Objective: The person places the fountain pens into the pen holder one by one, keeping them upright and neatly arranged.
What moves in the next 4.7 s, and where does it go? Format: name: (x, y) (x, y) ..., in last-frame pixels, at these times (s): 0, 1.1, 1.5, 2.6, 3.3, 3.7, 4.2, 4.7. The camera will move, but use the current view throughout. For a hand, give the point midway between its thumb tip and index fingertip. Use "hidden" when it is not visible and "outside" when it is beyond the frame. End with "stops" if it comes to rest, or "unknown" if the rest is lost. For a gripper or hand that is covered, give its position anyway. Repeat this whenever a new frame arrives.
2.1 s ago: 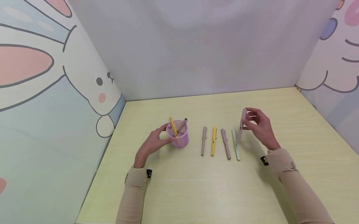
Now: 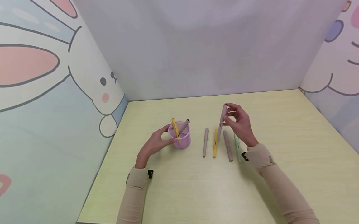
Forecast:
mauve fountain pen: (222, 122) (207, 120) (201, 119) (192, 119) (184, 129) stops
right hand: (227, 111) (211, 109) (206, 109) (196, 109) (193, 113) (202, 112) (215, 110) (226, 111)

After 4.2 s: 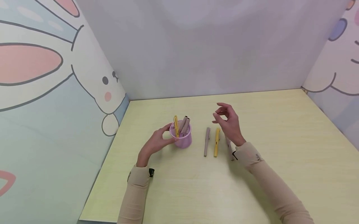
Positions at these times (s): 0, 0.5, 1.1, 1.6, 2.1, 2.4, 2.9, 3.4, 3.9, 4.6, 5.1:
right hand: (217, 110) (228, 110) (237, 111) (241, 113) (245, 116) (247, 119) (245, 127) (243, 132) (240, 134) stops

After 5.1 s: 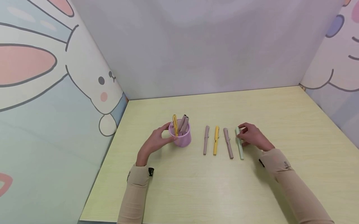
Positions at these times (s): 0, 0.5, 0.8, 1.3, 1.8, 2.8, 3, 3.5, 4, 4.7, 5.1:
mint green fountain pen: (240, 144) (239, 138) (237, 133) (230, 128) (224, 124) (203, 119) (199, 118) (193, 117) (190, 119) (186, 128) (186, 128)
right hand: (239, 133) (240, 126) (239, 121) (233, 116) (227, 112) (207, 107) (203, 107) (198, 106) (194, 109) (197, 111) (210, 109)

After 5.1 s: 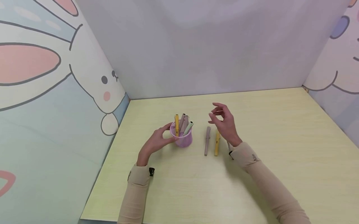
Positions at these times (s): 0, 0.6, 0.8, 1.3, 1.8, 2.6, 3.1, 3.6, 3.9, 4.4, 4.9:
mauve fountain pen: (229, 146) (229, 146) (229, 146) (229, 146) (229, 146) (229, 146) (229, 141) (230, 143) (232, 143) (233, 139) (231, 135)
right hand: (212, 110) (227, 114) (230, 117) (234, 123) (234, 129) (229, 133) (227, 135) (229, 135) (230, 134) (233, 129) (231, 125)

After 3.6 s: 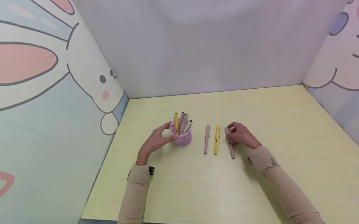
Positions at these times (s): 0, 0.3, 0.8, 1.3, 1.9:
mauve fountain pen: (230, 143) (232, 143) (233, 139) (230, 135) (225, 129)
right hand: (228, 133) (229, 133) (232, 128) (231, 123) (227, 117)

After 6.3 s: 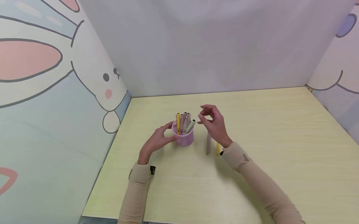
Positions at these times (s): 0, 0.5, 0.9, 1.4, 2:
right hand: (201, 112) (214, 111) (220, 112) (226, 117) (227, 125)

